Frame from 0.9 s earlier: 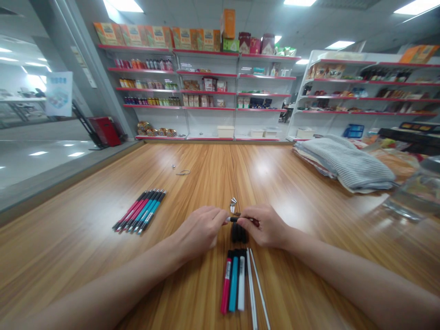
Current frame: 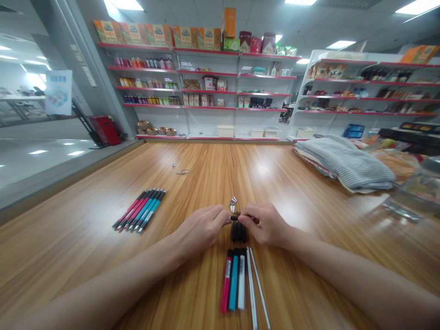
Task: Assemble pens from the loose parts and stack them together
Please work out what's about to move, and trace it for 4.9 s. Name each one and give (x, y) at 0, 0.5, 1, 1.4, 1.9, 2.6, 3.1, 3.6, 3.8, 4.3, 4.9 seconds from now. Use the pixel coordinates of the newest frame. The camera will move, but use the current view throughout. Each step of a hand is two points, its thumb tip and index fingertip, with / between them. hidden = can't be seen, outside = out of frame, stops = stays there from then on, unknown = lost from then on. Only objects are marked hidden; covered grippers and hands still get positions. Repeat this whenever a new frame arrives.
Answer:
left hand: (229, 223)/(225, 226) (229, 222)/(224, 226) (228, 222)/(230, 219) (227, 223)/(231, 219) (226, 222)/(229, 220) (227, 225)/(232, 221) (228, 223)/(234, 219) (228, 222)/(232, 219) (227, 221)/(233, 216) (228, 222)/(231, 220) (225, 219)/(223, 222)
right hand: (242, 219)/(249, 226) (241, 222)/(250, 228) (242, 220)/(246, 224) (241, 221)/(236, 217) (242, 225)/(233, 219) (239, 227)/(233, 221) (239, 225)/(237, 217) (241, 222)/(243, 223) (242, 220)/(246, 224) (241, 222)/(244, 224) (241, 221)/(249, 227)

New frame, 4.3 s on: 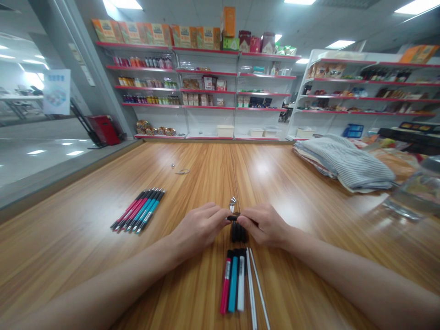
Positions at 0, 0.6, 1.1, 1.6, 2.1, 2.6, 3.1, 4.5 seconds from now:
white pen barrel with black clip: hidden (225, 217) (225, 220) (227, 220) (227, 218) (224, 216) (210, 210) (195, 206)
black pen grip section with refill: (234, 217) (233, 217) (234, 219) (235, 219) (235, 217) (243, 220) (264, 207) (260, 202)
left hand: (228, 223)/(230, 220) (224, 219)/(222, 222) (225, 221)/(225, 222) (226, 223)/(226, 225) (224, 221)/(222, 225) (221, 218)/(224, 218) (210, 211)/(209, 200) (200, 201)/(202, 199)
right hand: (240, 222)/(244, 224) (240, 221)/(249, 227) (239, 223)/(245, 226) (241, 222)/(242, 224) (240, 221)/(241, 222) (240, 221)/(239, 222) (253, 207)/(255, 214) (254, 200)/(257, 208)

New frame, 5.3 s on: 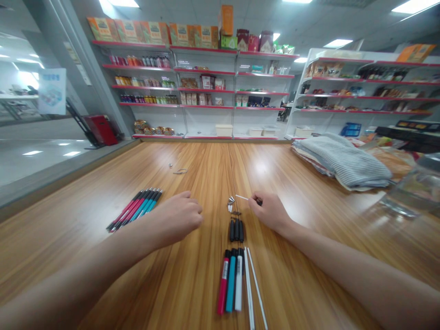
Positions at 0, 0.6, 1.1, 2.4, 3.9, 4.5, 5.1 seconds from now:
white pen barrel with black clip: (196, 213) (200, 219) (202, 199) (213, 196) hidden hidden hidden
black pen grip section with refill: (258, 201) (256, 202) (247, 219) (245, 210) (235, 220) (235, 218) (233, 221)
left hand: (193, 219)/(192, 228) (195, 226)/(191, 227) (218, 208)/(219, 214) (214, 201)/(216, 203) (228, 226)/(232, 225) (226, 224)/(225, 223) (229, 228)/(229, 223)
right hand: (252, 200)/(255, 208) (249, 203)/(251, 210) (241, 220)/(241, 222) (244, 213)/(243, 216) (238, 223)/(241, 222) (238, 223)/(239, 220) (239, 224)/(244, 227)

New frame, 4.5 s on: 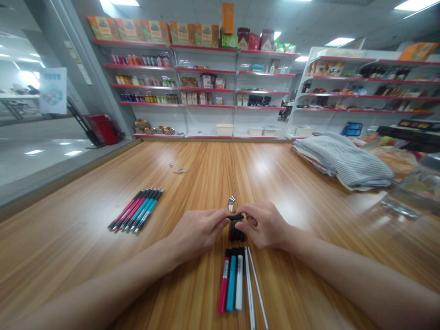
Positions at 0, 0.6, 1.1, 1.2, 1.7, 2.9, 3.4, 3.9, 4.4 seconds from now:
white pen barrel with black clip: hidden hidden hidden hidden (224, 223) (225, 202) (221, 207) (215, 205) (225, 214)
black pen grip section with refill: (235, 217) (233, 220) (236, 221) (233, 221) (234, 222) (247, 204) (242, 213) (235, 214) (234, 215)
left hand: (226, 223)/(226, 223) (229, 228)/(230, 223) (227, 227)/(223, 228) (227, 228)/(225, 226) (224, 226)/(216, 231) (213, 201)/(220, 200) (214, 207)/(218, 204) (205, 196)/(207, 196) (219, 218)/(218, 221)
right hand: (239, 223)/(239, 219) (240, 223)/(245, 227) (238, 228)/(241, 227) (239, 226)/(245, 230) (236, 227)/(244, 230) (245, 210)/(246, 209) (242, 216)/(251, 226) (242, 217)/(240, 224) (241, 216)/(247, 228)

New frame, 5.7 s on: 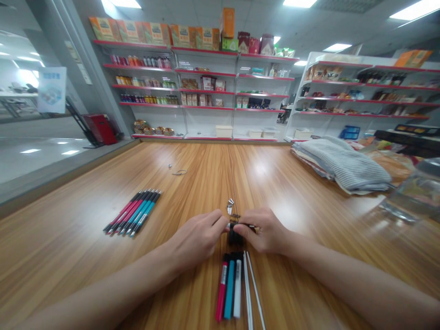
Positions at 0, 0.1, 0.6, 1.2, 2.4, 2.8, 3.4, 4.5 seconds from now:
white pen barrel with black clip: (227, 226) (226, 226) (225, 225) (224, 223) (223, 224) (224, 225) (213, 232) hidden
left hand: (222, 228)/(221, 235) (219, 227)/(221, 234) (220, 228)/(222, 233) (224, 229)/(226, 229) (225, 229)/(228, 225) (225, 231)/(228, 228) (226, 223)/(234, 220) (229, 234)/(232, 234)
right hand: (238, 229)/(245, 235) (237, 230)/(242, 232) (235, 228)/(239, 227) (238, 225)/(244, 231) (239, 229)/(239, 226) (237, 230)/(238, 228) (240, 223)/(242, 227) (237, 231)/(248, 238)

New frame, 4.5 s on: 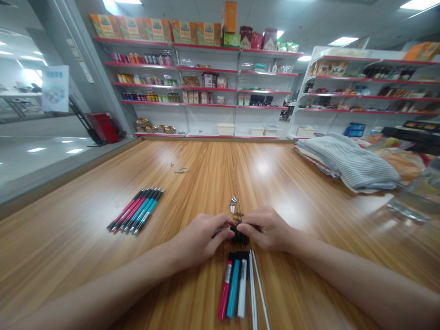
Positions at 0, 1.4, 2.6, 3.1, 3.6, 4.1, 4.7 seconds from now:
black pen grip section with refill: (234, 228) (230, 217) (233, 220) (233, 222) (232, 219) stops
left hand: (232, 233)/(236, 233) (227, 222)/(224, 217) (228, 225)/(224, 223) (229, 227)/(225, 226) (228, 226)/(228, 223) (226, 227)/(230, 225) (226, 222)/(229, 221)
right hand: (241, 230)/(251, 237) (252, 201)/(248, 201) (241, 222)/(242, 220) (240, 226)/(241, 222) (243, 223)/(236, 219) (244, 221)/(239, 220) (244, 218)/(241, 219)

